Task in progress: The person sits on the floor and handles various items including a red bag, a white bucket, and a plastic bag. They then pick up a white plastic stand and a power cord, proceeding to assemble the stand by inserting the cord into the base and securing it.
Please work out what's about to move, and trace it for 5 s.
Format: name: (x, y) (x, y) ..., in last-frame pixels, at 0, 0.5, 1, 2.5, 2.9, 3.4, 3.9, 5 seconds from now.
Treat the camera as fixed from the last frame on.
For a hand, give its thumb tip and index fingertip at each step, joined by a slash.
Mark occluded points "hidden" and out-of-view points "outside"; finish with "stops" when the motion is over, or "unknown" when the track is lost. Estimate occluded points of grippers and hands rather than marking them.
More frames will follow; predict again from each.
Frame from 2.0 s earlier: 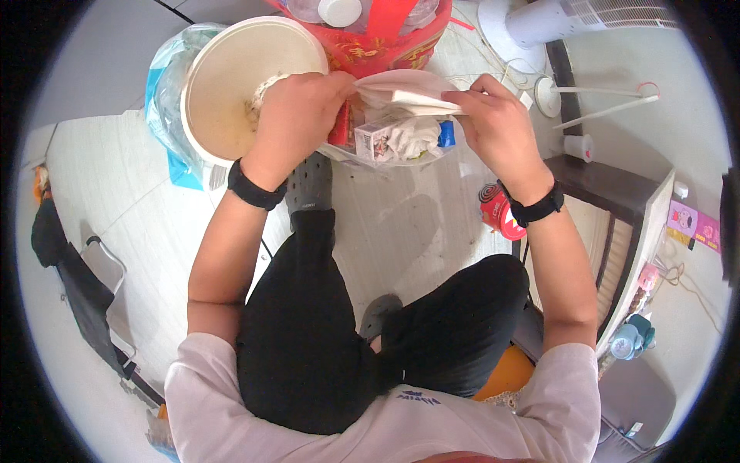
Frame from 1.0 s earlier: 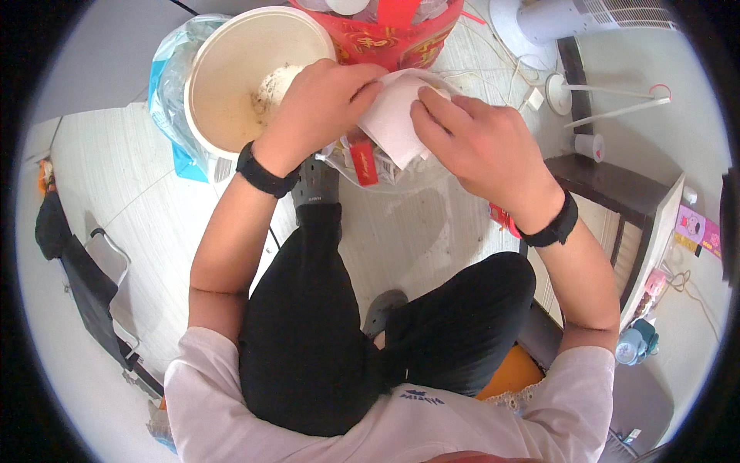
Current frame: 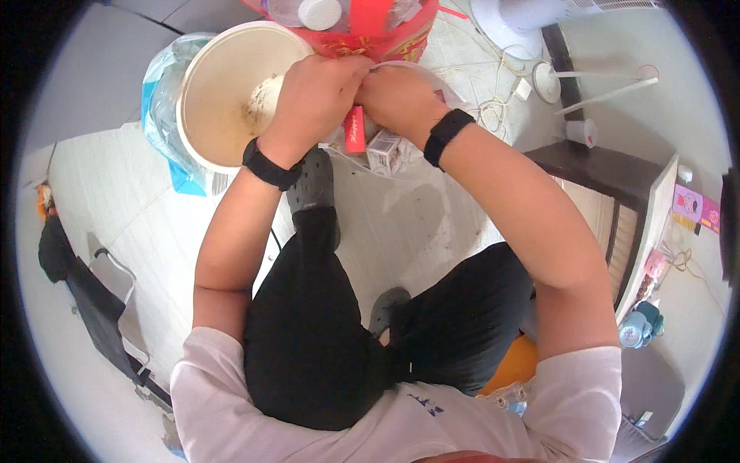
clear plastic bag of wrappers and boxes: (391, 141) (380, 126) (394, 145) (538, 280) stops
white paper tissue: (399, 110) (406, 105) (424, 128) hidden hidden hidden hidden hidden
white power cord with plug adapter: (497, 110) (497, 110) (497, 110) (513, 112) (483, 100) (507, 118) (536, 125) (495, 222)
left hand: (362, 73)/(368, 65) (328, 85)/(333, 66) (305, 158)/(320, 123) (511, 127)/(513, 120) (466, 133)/(470, 121) (507, 124)/(502, 123) (536, 134)/(530, 137) (472, 220)/(473, 211)
right hand: (371, 97)/(365, 97) (456, 129)/(465, 96) (480, 146)/(478, 146) (555, 319)/(557, 314) (506, 284)/(505, 279) (497, 243)/(499, 234) (499, 234)/(503, 224) (503, 238)/(510, 222)

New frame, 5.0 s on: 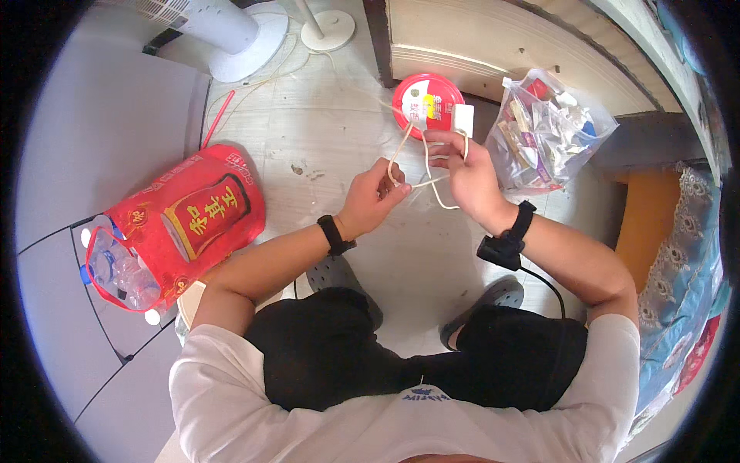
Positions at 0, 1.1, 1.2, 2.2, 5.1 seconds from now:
white lamp stand with round base: (317, 21) (317, 21) (317, 21) (224, 33) (389, 373)
white power cord with plug adapter: (428, 156) (452, 136) (458, 132) (585, 110) hidden
left hand: (405, 189)/(398, 181) (346, 130)/(356, 122) (342, 108)/(350, 101) (218, 24)/(212, 25) (512, 448)/(490, 449)
right hand: (450, 158)/(429, 142) (689, 88)/(667, 55) unknown

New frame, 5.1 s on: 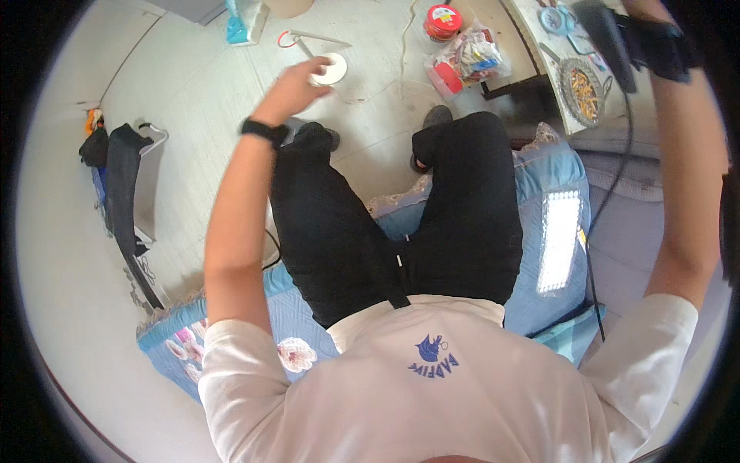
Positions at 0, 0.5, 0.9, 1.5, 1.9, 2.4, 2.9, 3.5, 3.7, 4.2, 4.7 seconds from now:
white power cord with plug adapter: hidden (369, 76) (322, 77) (327, 49) (325, 38) (320, 37) (316, 42) (319, 38) (322, 36) (323, 37) (326, 48)
left hand: (307, 101)/(307, 73) (382, 89)/(378, 66) (310, 92)/(324, 101) (289, 53)/(308, 57) (303, 33)/(318, 34) (331, 36)/(328, 30) (334, 40)/(331, 35) (321, 37)/(323, 32) (322, 35)/(323, 29) (307, 44)/(308, 40) (297, 55)/(300, 51)

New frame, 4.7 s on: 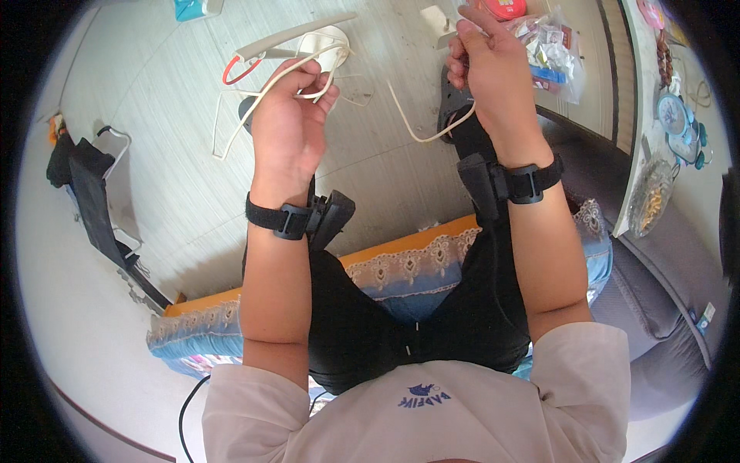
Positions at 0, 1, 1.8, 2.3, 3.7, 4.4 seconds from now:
white lamp stand with round base: (287, 50) (287, 50) (287, 50) (287, 50) (301, 88) (299, 85)
white power cord with plug adapter: (364, 67) (373, 66) (373, 59) (392, 18) (399, 90) (403, 88)
left hand: (306, 74)/(313, 66) (334, 97)/(359, 51) (300, 82)/(311, 81) (313, 62)/(302, 50) (303, 112)/(290, 111) (298, 99)/(294, 99)
right hand: (465, 22)/(453, 18) (389, 69)/(389, 54) (436, 40)/(437, 20) (466, 23)/(444, 13) (417, 46)/(397, 47) (421, 43)/(401, 41)

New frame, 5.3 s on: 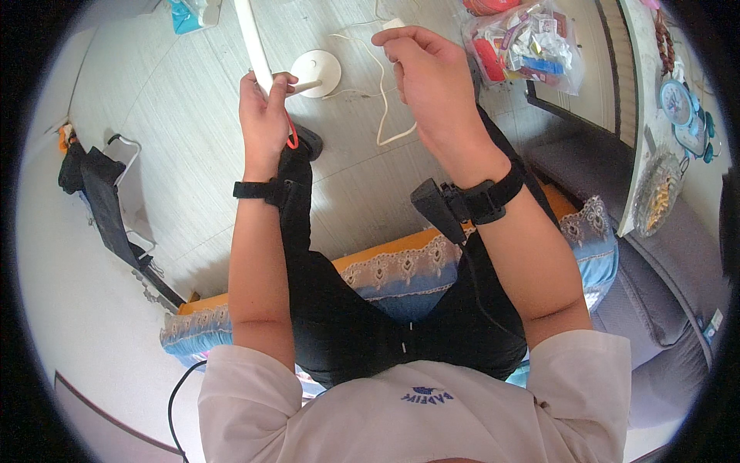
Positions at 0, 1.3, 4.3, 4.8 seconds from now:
white lamp stand with round base: (283, 86) (286, 107) (300, 91) (300, 91)
white power cord with plug adapter: (383, 93) (405, 129) (471, 10) outside
left hand: (282, 74)/(278, 75) (245, 66)/(254, 91) unknown
right hand: (391, 44)/(373, 40) (401, 32)/(382, 44) unknown

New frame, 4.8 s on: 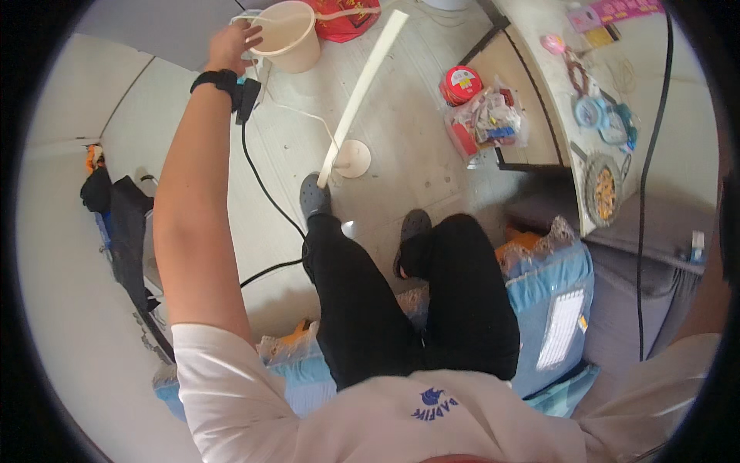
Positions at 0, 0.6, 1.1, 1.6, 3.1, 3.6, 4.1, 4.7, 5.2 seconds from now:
white power cord with plug adapter: (324, 16) (500, 69) (571, 195) (517, 288) (560, 340) (545, 338) (441, 293) (371, 206) (375, 186)
left hand: (248, 18)/(253, 19) (348, 109)/(355, 110) (306, 167)/(311, 175) (354, 222)/(360, 230) (371, 160)/(378, 161) (434, 193)/(439, 199) (386, 196)/(391, 197) (320, 183)/(330, 177) (331, 152)/(340, 149)

